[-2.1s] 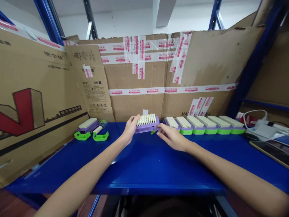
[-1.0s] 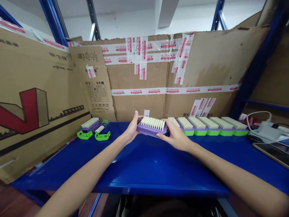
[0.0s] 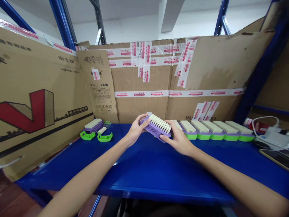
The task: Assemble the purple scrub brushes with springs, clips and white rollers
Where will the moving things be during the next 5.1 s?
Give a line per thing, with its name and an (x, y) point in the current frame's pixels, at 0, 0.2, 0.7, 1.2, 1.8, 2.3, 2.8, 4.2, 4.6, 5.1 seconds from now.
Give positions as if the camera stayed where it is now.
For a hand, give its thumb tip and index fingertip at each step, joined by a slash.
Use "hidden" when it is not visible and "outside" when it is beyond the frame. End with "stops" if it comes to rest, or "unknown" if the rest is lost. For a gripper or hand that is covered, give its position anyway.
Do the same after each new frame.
purple scrub brush with white bristles: (156, 127) (157, 126) (153, 125) (160, 134) (164, 127) (165, 127) hidden (172, 122) (170, 122) (168, 123)
green plastic end clip: (105, 138) (105, 138) (105, 138) (105, 138) (101, 134) (140, 146) (151, 145) (157, 130) (158, 130) (159, 130)
left hand: (150, 119)/(149, 115) (152, 121)/(151, 116) (153, 122)/(149, 115) (155, 128)/(155, 119) (122, 134)/(121, 129) (142, 140)/(148, 138) (153, 149)/(150, 136) (156, 126)/(154, 123) (157, 127)/(155, 123) (158, 127)/(156, 123)
right hand: (160, 136)/(163, 123) (161, 134)/(164, 122) (165, 126)/(159, 124) (164, 125)/(156, 130) (169, 120)/(165, 124) (169, 120)/(167, 124) unknown

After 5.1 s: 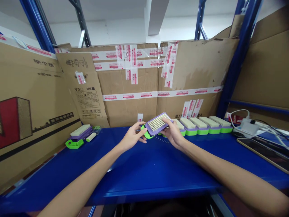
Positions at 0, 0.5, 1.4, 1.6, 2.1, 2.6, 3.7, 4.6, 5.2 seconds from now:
purple scrub brush with white bristles: (158, 124) (157, 124) (156, 123) (155, 123) (155, 124) (155, 124) (154, 125) stops
green plastic end clip: (146, 132) (145, 131) (144, 130) (143, 129) (143, 130) (143, 129) (141, 130) (141, 132) (140, 133)
left hand: (148, 129)/(147, 124) (147, 127)/(147, 124) (146, 124)/(144, 121) (145, 124)/(144, 121) (144, 123)/(144, 120) (142, 122)/(145, 120) (150, 135)/(144, 120) stops
right hand: (162, 118)/(167, 120) (163, 117)/(166, 120) (161, 118)/(163, 119) (161, 118)/(163, 119) (161, 118)/(163, 117) (160, 118)/(160, 119) (160, 119)/(158, 119) (158, 120)/(157, 122) (159, 119)/(161, 123)

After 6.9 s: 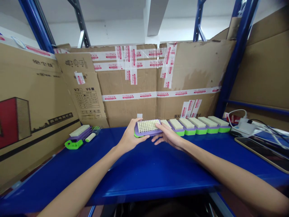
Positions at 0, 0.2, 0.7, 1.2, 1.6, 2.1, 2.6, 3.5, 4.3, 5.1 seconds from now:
purple scrub brush with white bristles: (149, 127) (149, 127) (149, 127) (148, 128) (149, 128) (148, 129) (149, 132) (152, 139) stops
left hand: (148, 136)/(143, 119) (148, 136)/(143, 119) (148, 136)/(143, 119) (148, 137)/(143, 120) (148, 137)/(143, 121) (149, 133)/(145, 123) (150, 133)/(147, 123) (155, 147)/(150, 129) (144, 126)/(145, 124) (142, 127)/(144, 126)
right hand: (154, 123)/(152, 124) (154, 124)/(152, 125) (154, 123)/(153, 124) (154, 124)/(153, 125) (154, 123)/(153, 125) (153, 123)/(155, 124) (153, 128)/(156, 120) (150, 137)/(152, 122) (156, 126)/(154, 123) (156, 126)/(155, 125)

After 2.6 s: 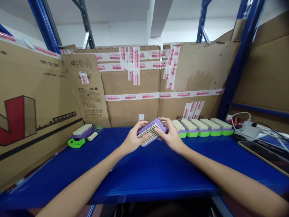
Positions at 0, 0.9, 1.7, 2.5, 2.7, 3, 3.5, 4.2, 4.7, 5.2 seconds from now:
purple scrub brush with white bristles: (151, 133) (153, 140) stops
left hand: (151, 134)/(149, 124) (156, 147)/(152, 129) (146, 126)/(147, 125) (144, 127)/(145, 126) (144, 127)/(145, 126) (144, 127)/(145, 126) (143, 127)/(145, 125) (144, 127)/(143, 122) stops
right hand: (155, 129)/(158, 121) (151, 138)/(154, 122) (158, 127)/(155, 124) (158, 127)/(157, 126) (158, 126)/(157, 126) (159, 126)/(156, 126) (161, 123)/(158, 121) (158, 127)/(157, 127) (160, 126)/(157, 126) (158, 128)/(156, 127)

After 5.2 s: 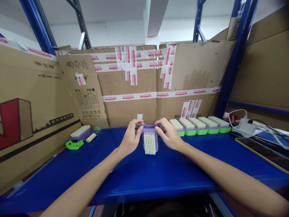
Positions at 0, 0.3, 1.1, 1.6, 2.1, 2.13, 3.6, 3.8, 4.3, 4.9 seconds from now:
metal spring with green plate: hidden hidden (162, 140) hidden hidden hidden (160, 115) (163, 113) (158, 113) (154, 117)
left hand: (141, 127)/(143, 122) (143, 128)/(143, 122) (138, 125)/(141, 122) (138, 134)/(141, 131) (143, 135)/(145, 136) (143, 135)/(145, 136) (153, 139)/(149, 127) (154, 141)/(150, 127) (154, 143)/(150, 122) (156, 147)/(154, 123)
right hand: (156, 127)/(155, 127) (158, 126)/(154, 126) (159, 123)/(156, 126) (158, 137)/(156, 136) (158, 141)/(158, 138) (158, 141)/(158, 138) (161, 122)/(160, 116) (161, 122)/(164, 114) (163, 122)/(161, 116) (159, 126)/(157, 121)

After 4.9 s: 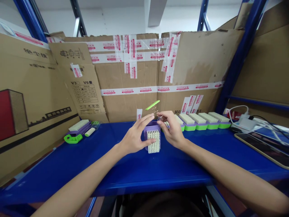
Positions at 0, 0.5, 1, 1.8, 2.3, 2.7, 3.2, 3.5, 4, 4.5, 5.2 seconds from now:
metal spring with green plate: (155, 111) (150, 111) (159, 106) (161, 106) (162, 106) (159, 106) (158, 107) (153, 112) (154, 112) (152, 113) (154, 115)
left hand: (156, 142)/(154, 117) (156, 142)/(153, 115) (156, 141)/(151, 115) (157, 145)/(158, 122) (156, 141)/(157, 120) (155, 138)/(157, 121) (154, 135)/(157, 123) (154, 135)/(155, 125) (153, 134)/(154, 122) (154, 136)/(148, 114) (154, 136)/(143, 110)
right hand: (159, 121)/(157, 115) (161, 123)/(154, 113) (161, 124)/(160, 107) (159, 124)/(161, 106) (158, 124)/(161, 106) (157, 125)/(159, 106) (157, 125)/(156, 108) (156, 125)/(151, 115) (157, 125)/(153, 117) (156, 125)/(154, 112) (156, 125)/(155, 117)

